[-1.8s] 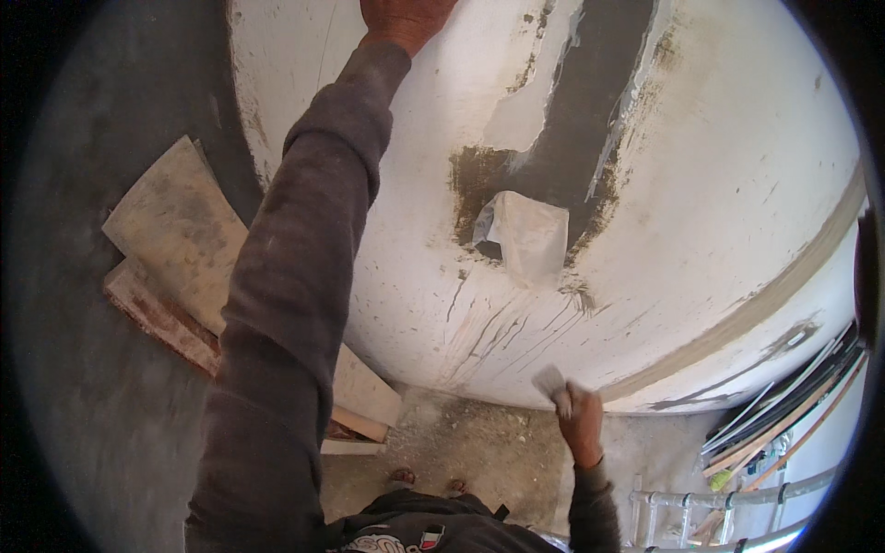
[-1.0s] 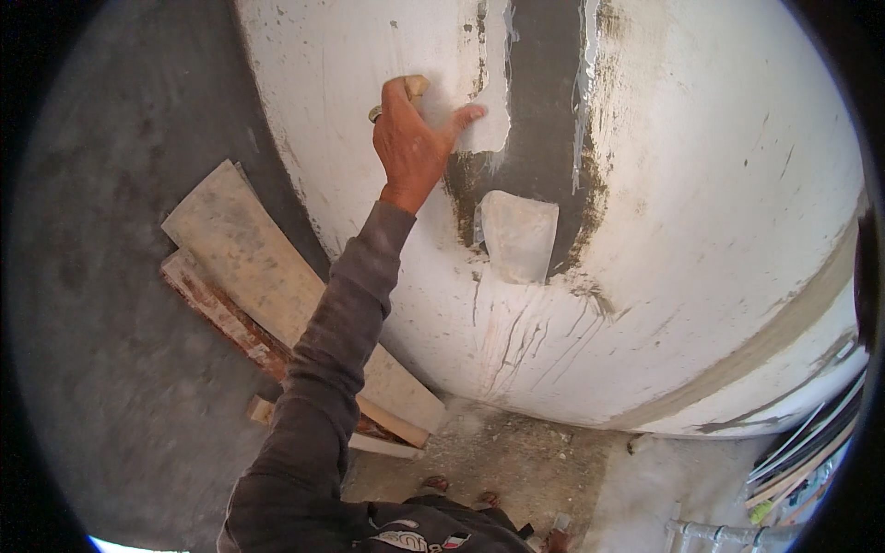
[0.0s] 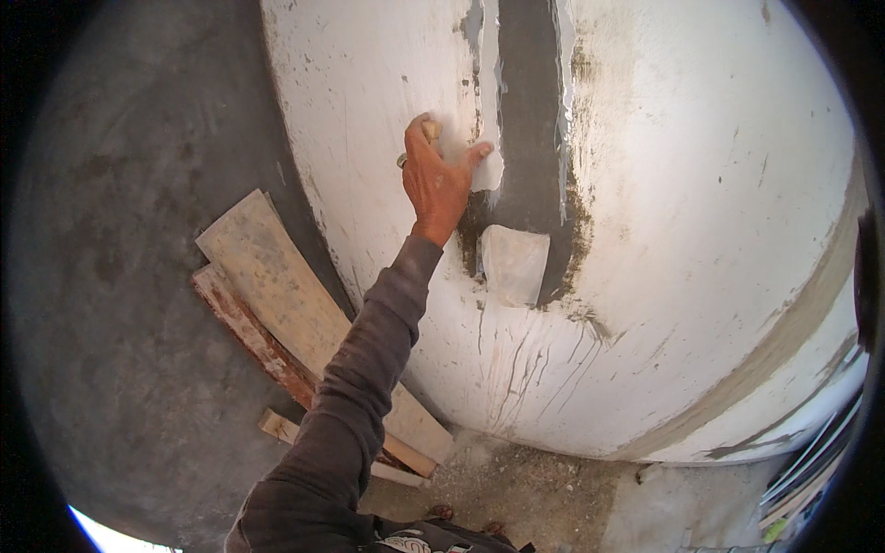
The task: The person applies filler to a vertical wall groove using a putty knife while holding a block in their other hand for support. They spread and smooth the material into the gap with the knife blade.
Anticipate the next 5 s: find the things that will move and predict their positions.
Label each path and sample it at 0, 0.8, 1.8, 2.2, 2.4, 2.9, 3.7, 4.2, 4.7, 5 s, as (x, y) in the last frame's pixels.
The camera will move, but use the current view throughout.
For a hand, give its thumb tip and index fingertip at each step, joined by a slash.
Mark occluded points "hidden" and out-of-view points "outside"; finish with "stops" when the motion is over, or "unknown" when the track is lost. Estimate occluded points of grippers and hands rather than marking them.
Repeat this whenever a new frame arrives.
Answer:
metal putty knife: hidden hidden (549, 203) (540, 182) (537, 174) (540, 193) (538, 173) (529, 154) (538, 153) (524, 115)
small wooden block-like tool: (422, 138) (372, 65) hidden hidden hidden hidden hidden hidden hidden hidden
left hand: (489, 147)/(428, 118) (424, 67)/(376, 52) (403, 18)/(382, 8) (403, 17)/(382, 8) (402, 19)/(382, 11) stops
right hand: (545, 529)/(556, 525) (549, 531)/(565, 524) (564, 240)/(534, 182) (553, 211)/(520, 156) (556, 207)/(521, 155) (552, 213)/(522, 162) (553, 207)/(523, 152) (549, 185)/(506, 128) (557, 186)/(527, 138) (550, 147)/(511, 99)

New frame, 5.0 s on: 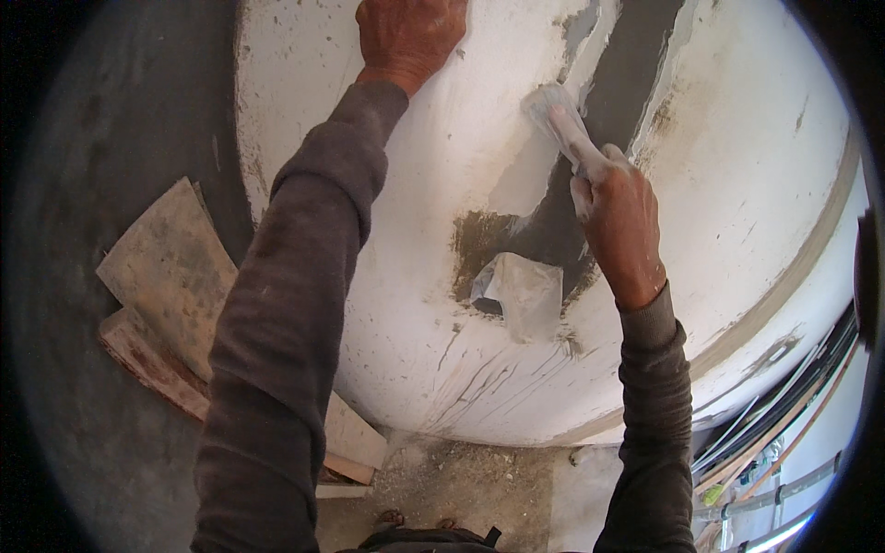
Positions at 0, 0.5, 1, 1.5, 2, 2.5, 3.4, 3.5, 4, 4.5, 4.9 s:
metal putty knife: (574, 140) (586, 183) (588, 143) (591, 154) (595, 131) (601, 124) (590, 117) (592, 181) (593, 205) (587, 198) (591, 193)
right hand: (591, 181)/(567, 119) (586, 212)/(587, 187) (598, 184)/(584, 129) (593, 187)/(592, 154) (604, 173)/(587, 109) (613, 168)/(604, 120) (612, 157)/(579, 86) (613, 218)/(588, 151) (607, 227)/(613, 217) (593, 205)/(606, 197) (594, 199)/(606, 188)

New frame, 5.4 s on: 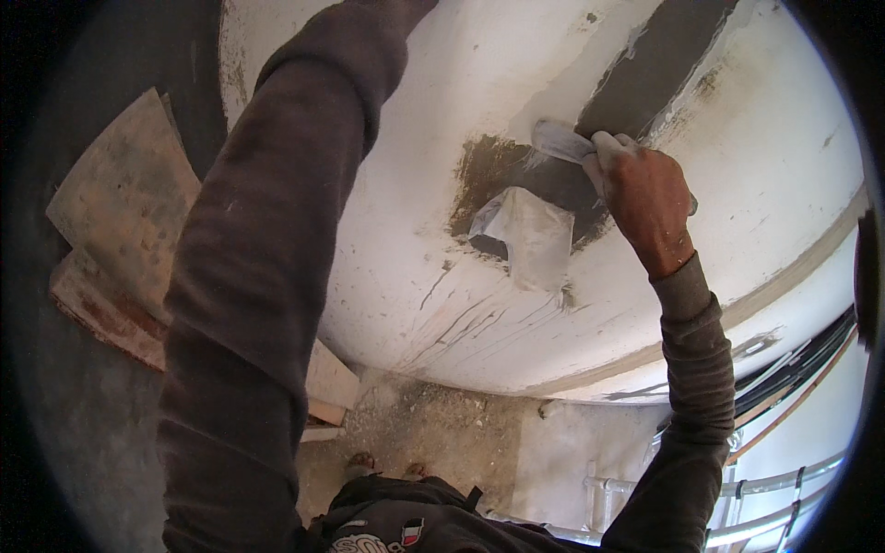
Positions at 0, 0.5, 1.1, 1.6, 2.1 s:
metal putty knife: (586, 151) (616, 137) (598, 137) (576, 150) (591, 142)
right hand: (594, 158)/(607, 149) (619, 148)/(633, 144) (605, 152)/(618, 147) (582, 162)/(591, 152) (594, 157)/(606, 154)

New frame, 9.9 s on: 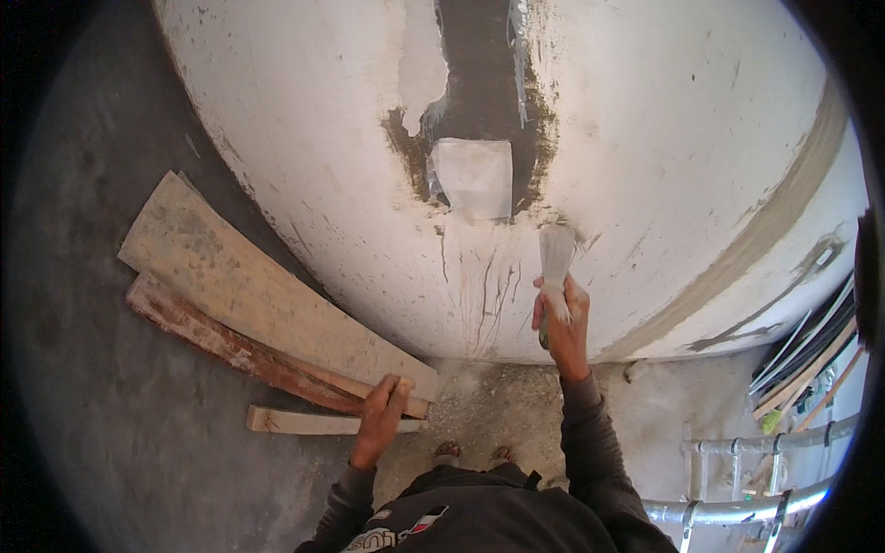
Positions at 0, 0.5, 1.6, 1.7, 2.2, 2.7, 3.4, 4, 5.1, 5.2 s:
metal putty knife: (555, 278) (554, 209) (570, 161) (597, 128) outside (584, 13) (580, 33) outside (583, 1) (579, 18)
small wooden block-like tool: (396, 387) (403, 414) (403, 418) (402, 421) (406, 411) (400, 422) (401, 424) hidden hidden hidden
left hand: (407, 383)/(407, 393) (406, 412)/(405, 412) (410, 417)/(409, 425) (411, 419)/(407, 426) (413, 410)/(413, 416) (409, 420)/(409, 425) (408, 422)/(409, 425) (402, 453)/(397, 456) (403, 482)/(397, 485) (403, 483)/(396, 485)
right hand: (550, 284)/(538, 282) (546, 212)/(535, 211) (570, 169)/(553, 162) (595, 134)/(574, 119) outside (583, 12)/(595, 9) (572, 23)/(593, 27) outside/(590, 4) (580, 11)/(593, 11) (575, 23)/(591, 24)

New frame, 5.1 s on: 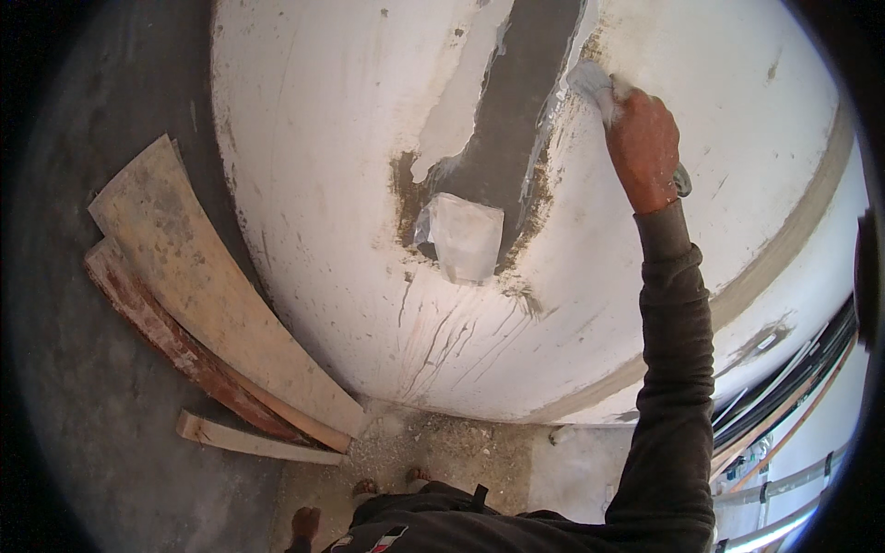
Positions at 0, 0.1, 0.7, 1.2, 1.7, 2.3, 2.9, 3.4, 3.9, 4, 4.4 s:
metal putty knife: (608, 98) (599, 112) (599, 110) (606, 100) (613, 82) (603, 114) (595, 131) (602, 99) (602, 118) (581, 148) (586, 144)
right hand: (603, 107)/(613, 109) (595, 116)/(606, 120) (592, 110)/(604, 116) (591, 106)/(608, 112) (603, 76)/(616, 75) (598, 118)/(610, 122) (594, 127)/(605, 128) (595, 104)/(607, 108) (593, 122)/(601, 126) (581, 144)/(592, 147) (587, 136)/(593, 135)

